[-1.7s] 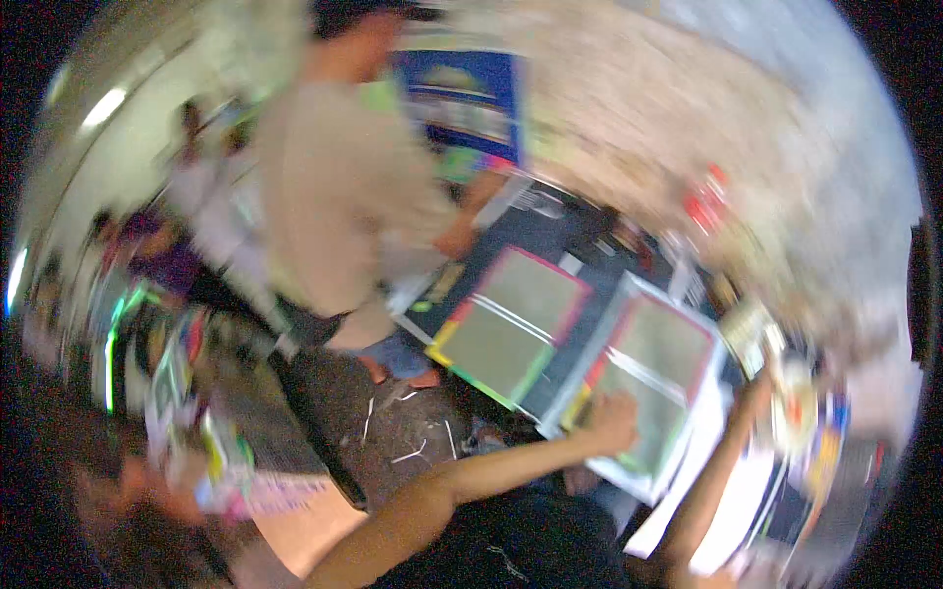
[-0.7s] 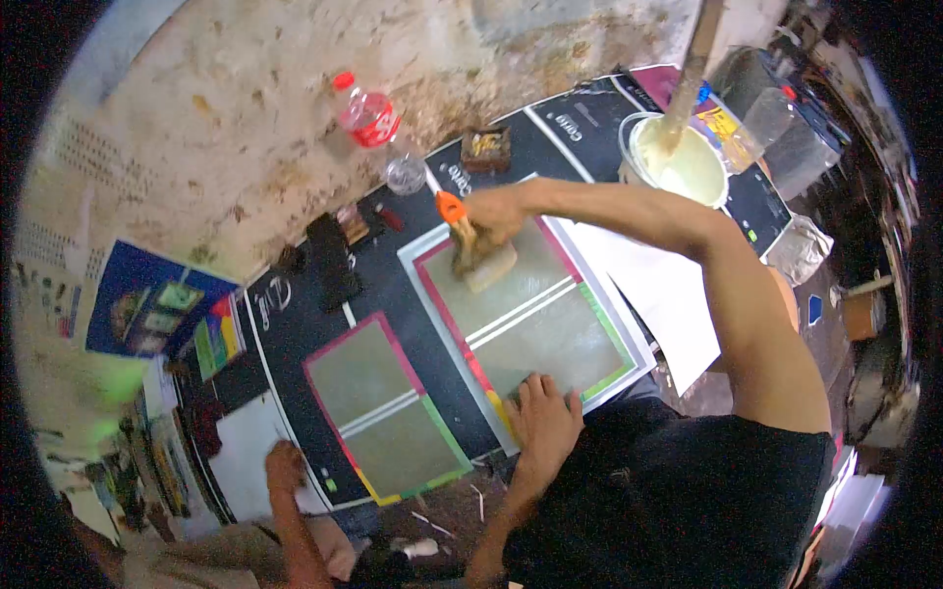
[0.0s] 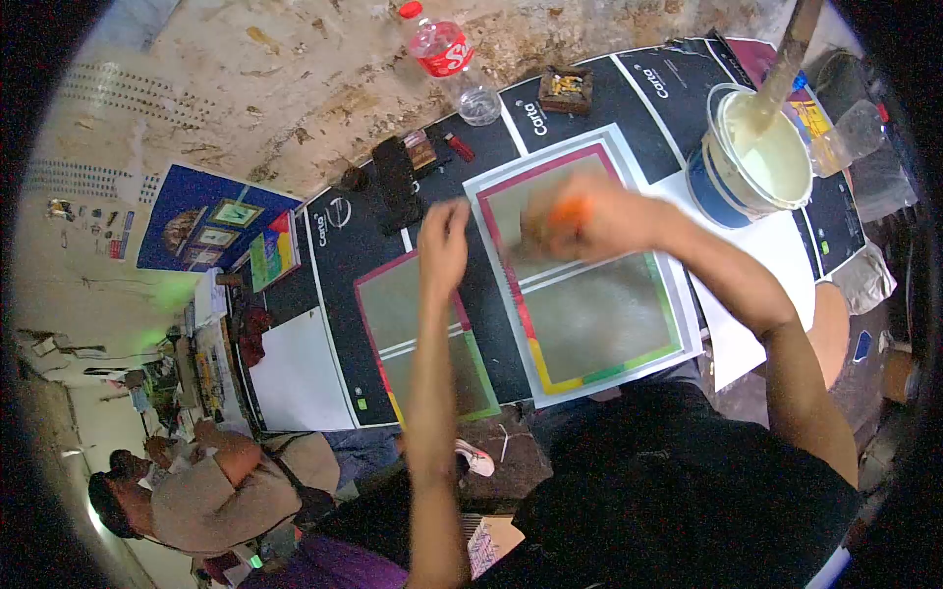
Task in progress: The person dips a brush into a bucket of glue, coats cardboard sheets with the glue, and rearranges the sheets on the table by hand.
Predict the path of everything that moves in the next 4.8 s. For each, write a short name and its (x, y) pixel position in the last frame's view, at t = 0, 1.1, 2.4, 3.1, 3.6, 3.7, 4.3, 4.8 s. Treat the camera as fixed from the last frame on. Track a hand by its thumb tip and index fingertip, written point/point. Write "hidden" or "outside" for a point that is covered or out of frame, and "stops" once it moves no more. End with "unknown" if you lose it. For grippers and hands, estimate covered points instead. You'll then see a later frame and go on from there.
wide brush with orange-tipped handle: (548, 224) (678, 245) (759, 326) (785, 290) (776, 327) (774, 330) (748, 318) (774, 339)
left hand: (462, 206)/(465, 206) (586, 364)/(555, 333) (574, 399)/(553, 381) (576, 355)/(547, 340) (535, 274)/(521, 273) (519, 275)/(499, 275) (571, 361)/(545, 334) (574, 412)/(541, 387)
right hand: (553, 253)/(549, 240) (680, 246)/(686, 243) (758, 329)/(772, 290) (783, 294)/(795, 264) (785, 331)/(794, 303) (785, 334)/(797, 303) (754, 320)/(754, 303) (774, 353)/(775, 326)

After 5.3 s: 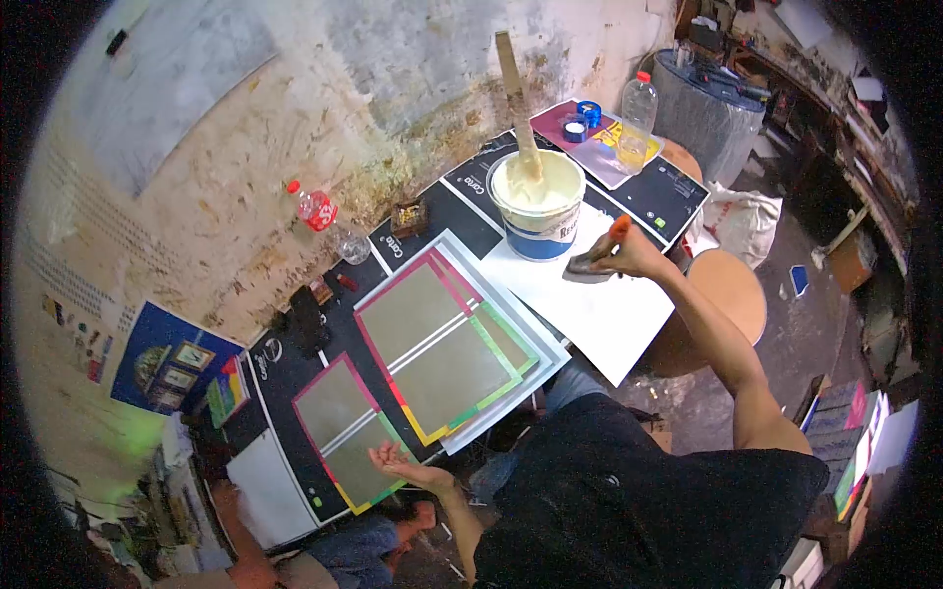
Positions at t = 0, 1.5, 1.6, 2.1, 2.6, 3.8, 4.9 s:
wide brush with orange-tipped handle: (600, 252) (567, 261) stops
left hand: (388, 468)/(371, 446) (419, 569)/(413, 580) (448, 585)/outside (511, 578)/(507, 588) (481, 576)/(481, 579) (364, 447)/(362, 444) (367, 440)/(367, 445)
right hand: (595, 268)/(602, 252) (514, 456)/(513, 456) (497, 464)/(497, 463) (502, 448)/(497, 442) (518, 466)/(519, 463) (520, 453)/(522, 450) unknown

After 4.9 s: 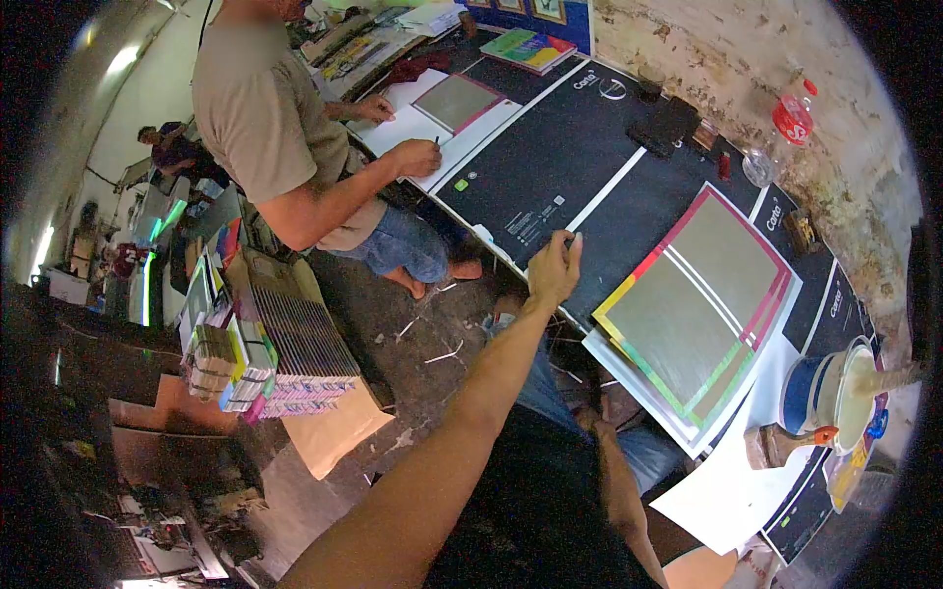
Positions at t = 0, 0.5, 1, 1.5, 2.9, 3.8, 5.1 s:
wide brush with orange-tipped handle: (785, 442) (785, 442) (785, 442) (785, 442) (785, 442) (785, 442) (868, 396)
grey cardboard cover with multicoloured border: (693, 299) (693, 299) (693, 299) (693, 299) (556, 196) stops
left hand: (580, 241)/(569, 239) (582, 241)/(571, 238) (582, 241)/(571, 238) (578, 240)/(569, 237) (521, 154)/(510, 148) (656, 321)/(656, 302) (499, 304)/(502, 294)

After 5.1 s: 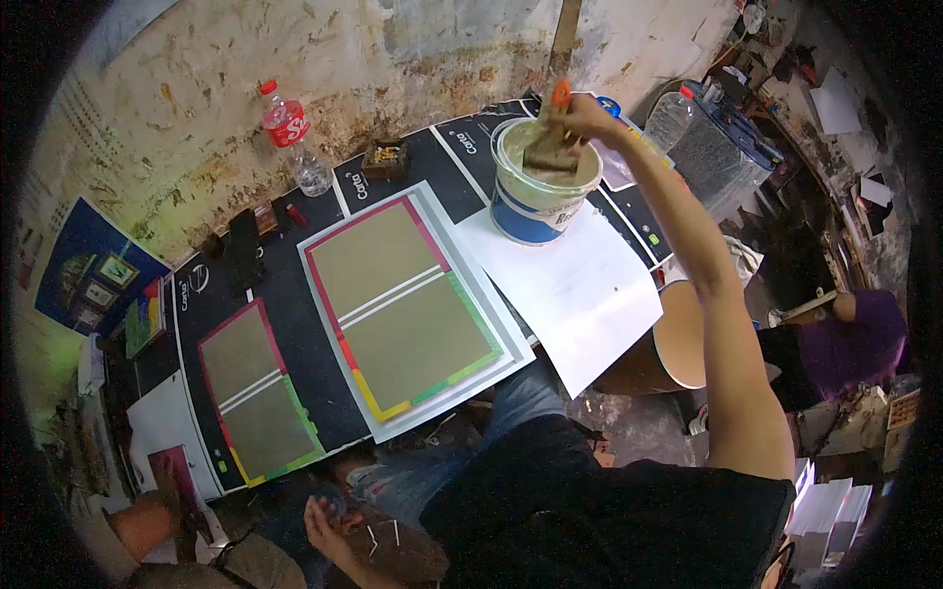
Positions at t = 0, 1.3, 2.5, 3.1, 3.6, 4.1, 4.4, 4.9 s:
wide brush with orange-tipped handle: (554, 135) (591, 115) (358, 215) (466, 228) (442, 225) (410, 288) (494, 270) (505, 231)
left hand: (312, 505)/(309, 495) (332, 487)/(329, 475) (344, 358)/(353, 344) (347, 359)/(357, 344) (349, 358)/(358, 347) (345, 361)/(352, 350) (341, 363)/(351, 353) (333, 366)/(350, 353)
right hand: (545, 120)/(556, 125) (582, 83)/(592, 101) (375, 234)/(343, 218) (451, 219)/(447, 219) (419, 227)/(430, 221) (399, 276)/(412, 281) (491, 259)/(501, 263) (522, 237)/(510, 223)

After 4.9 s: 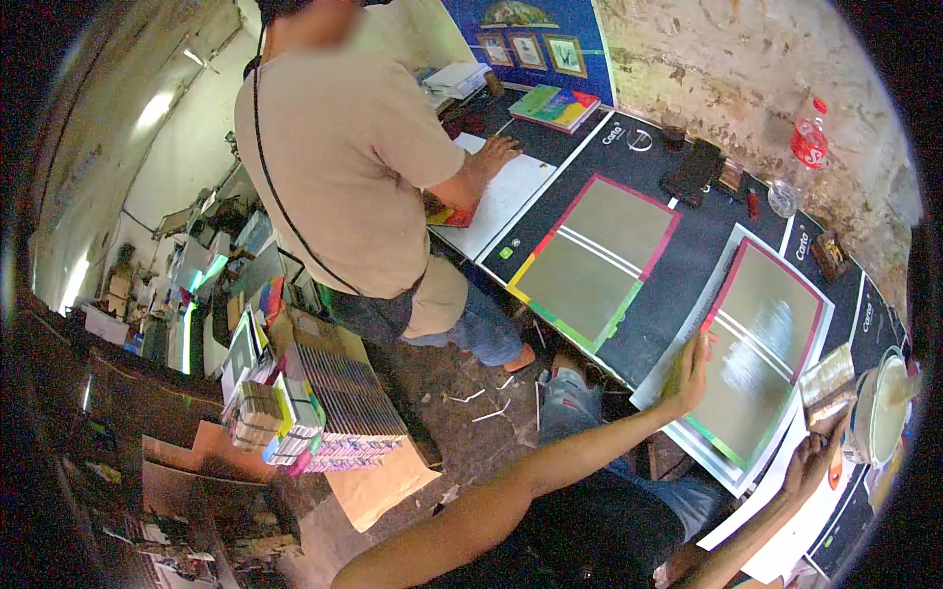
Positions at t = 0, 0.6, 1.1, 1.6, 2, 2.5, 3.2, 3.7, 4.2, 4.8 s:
wide brush with orange-tipped handle: (831, 412) (750, 385) (800, 476) (752, 423) (798, 515) (774, 385) (853, 289) (845, 305) (842, 406) (815, 463)
left hand: (703, 338)/(711, 344) (685, 329)/(705, 334) (688, 331)/(707, 338) (694, 333)/(708, 339) (699, 337)/(712, 343) (704, 339)/(713, 345) (717, 346)/(721, 357) (717, 346)/(722, 358) (706, 338)/(717, 346) (700, 334)/(712, 346)
right hand: (833, 432)/(839, 413) (755, 386)/(757, 377) (800, 466)/(798, 475) (747, 416)/(749, 421) (801, 506)/(801, 512) (763, 383)/(770, 380) (843, 294)/(852, 286) (836, 295)/(839, 297) (837, 390)/(840, 396) (813, 447)/(815, 452)

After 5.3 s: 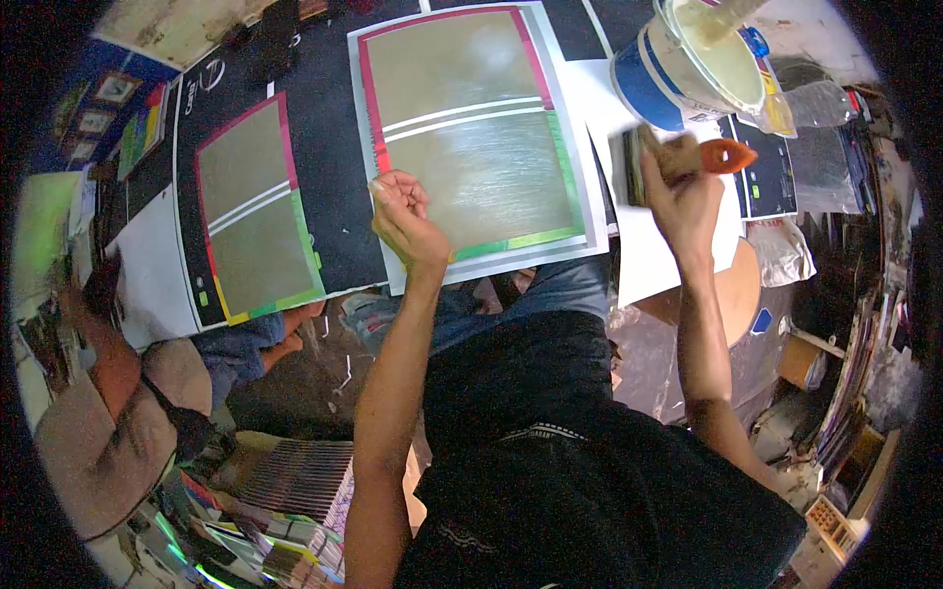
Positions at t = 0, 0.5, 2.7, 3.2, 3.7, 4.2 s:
wide brush with orange-tipped handle: (670, 162) outside hidden (480, 6) (474, 65) (538, 66)
right hand: (646, 149)/(656, 160) outside unknown

